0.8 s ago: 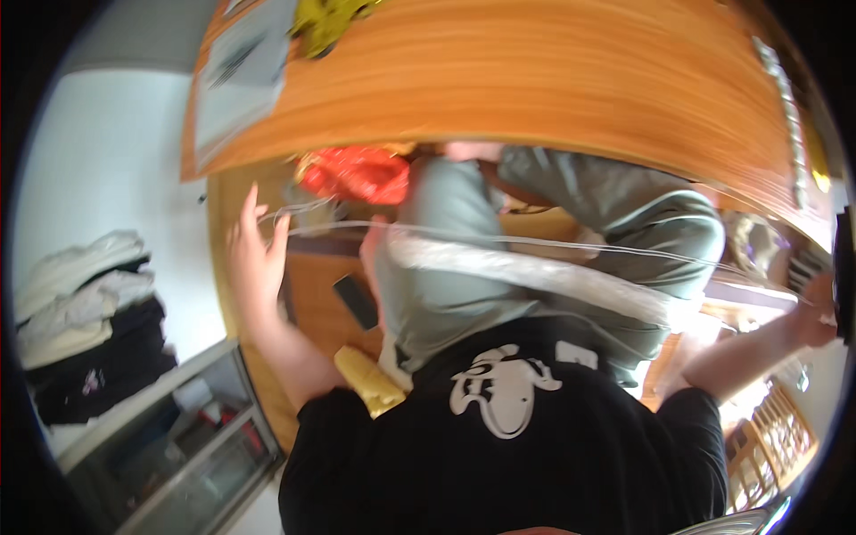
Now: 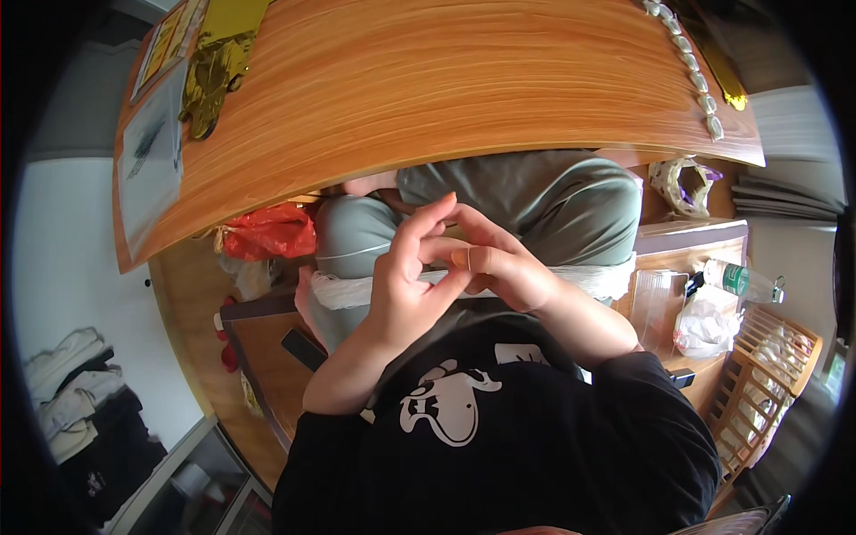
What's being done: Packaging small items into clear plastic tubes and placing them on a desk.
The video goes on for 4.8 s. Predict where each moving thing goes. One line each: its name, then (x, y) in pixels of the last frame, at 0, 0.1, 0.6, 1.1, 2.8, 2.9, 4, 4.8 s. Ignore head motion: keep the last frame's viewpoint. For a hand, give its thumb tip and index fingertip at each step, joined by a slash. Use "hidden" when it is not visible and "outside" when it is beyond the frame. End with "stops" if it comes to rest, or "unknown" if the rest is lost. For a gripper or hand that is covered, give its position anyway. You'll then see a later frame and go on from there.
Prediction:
thin white ribbon: (469, 259) (457, 260) (440, 268) (427, 268) (481, 271) (469, 281) (485, 277) (479, 245)
left hand: (470, 265)/(444, 198) (456, 255)/(424, 191) (414, 254)/(409, 218) (391, 251)/(381, 221) (375, 288)/(387, 216) (347, 283)/(387, 218) (404, 292)/(383, 199) (434, 261)/(410, 196)
right hand: (465, 258)/(429, 215) (462, 257)/(423, 219) (457, 258)/(462, 269) (435, 291)/(435, 290) (435, 286)/(438, 300) (433, 284)/(437, 298) (449, 272)/(449, 289) (437, 259)/(432, 278)

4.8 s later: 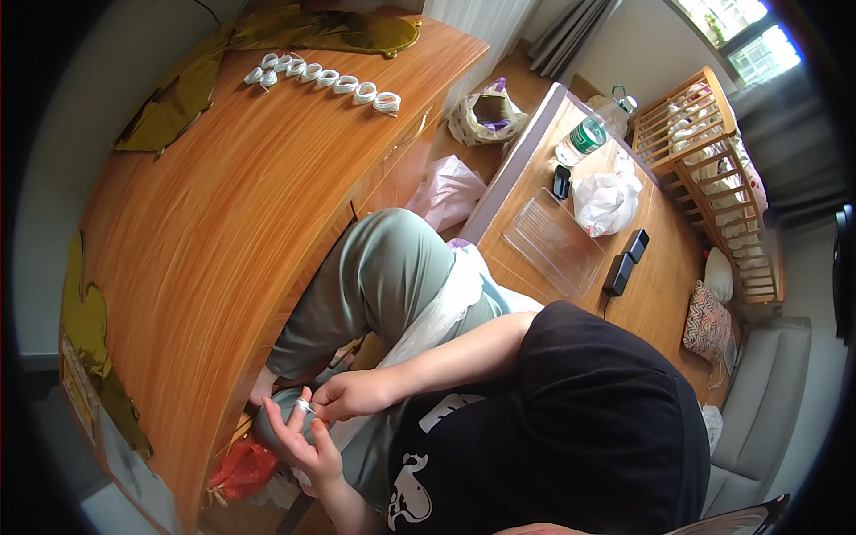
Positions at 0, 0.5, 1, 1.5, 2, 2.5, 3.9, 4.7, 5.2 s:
thin white ribbon: (304, 407) (329, 417) (342, 416) (364, 419) (359, 414) (346, 416) (285, 62) hidden hidden
left hand: (312, 422)/(264, 398) (331, 421)/(284, 394) (352, 417)/(290, 385) (360, 424)/(300, 386) (362, 423)/(301, 389) (339, 418)/(291, 392) (312, 418)/(306, 404) (297, 433)/(288, 421) (342, 422)/(331, 408)
right hand: (317, 416)/(330, 426) (324, 413)/(335, 411) (349, 409)/(342, 403) (358, 415)/(361, 411) (359, 409)/(361, 404) (349, 417)/(331, 410) (295, 57)/(300, 43) (350, 357)/(342, 356) (396, 314)/(400, 310)

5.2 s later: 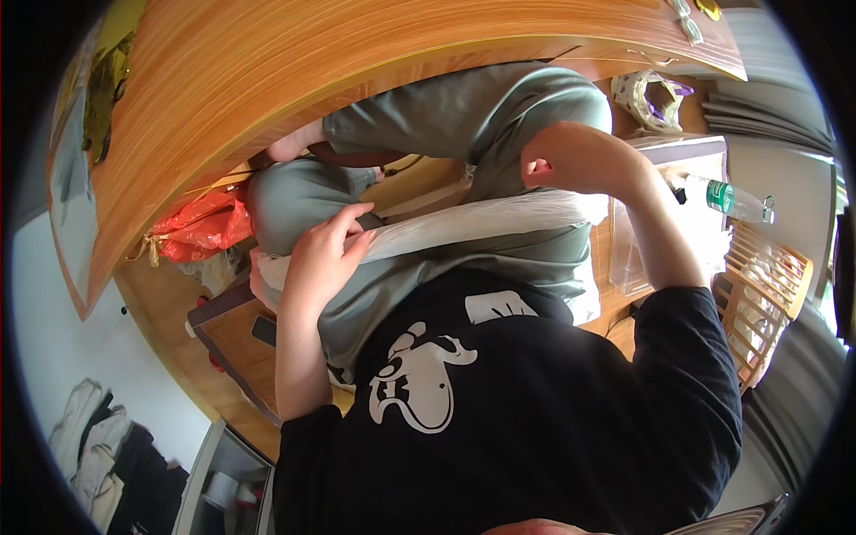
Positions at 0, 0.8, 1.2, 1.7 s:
thin white ribbon: hidden hidden (386, 224) (424, 212)
right hand: (531, 171)/(531, 171) (411, 220)/(412, 216) (406, 221)/(407, 214) (477, 200)/(487, 191)

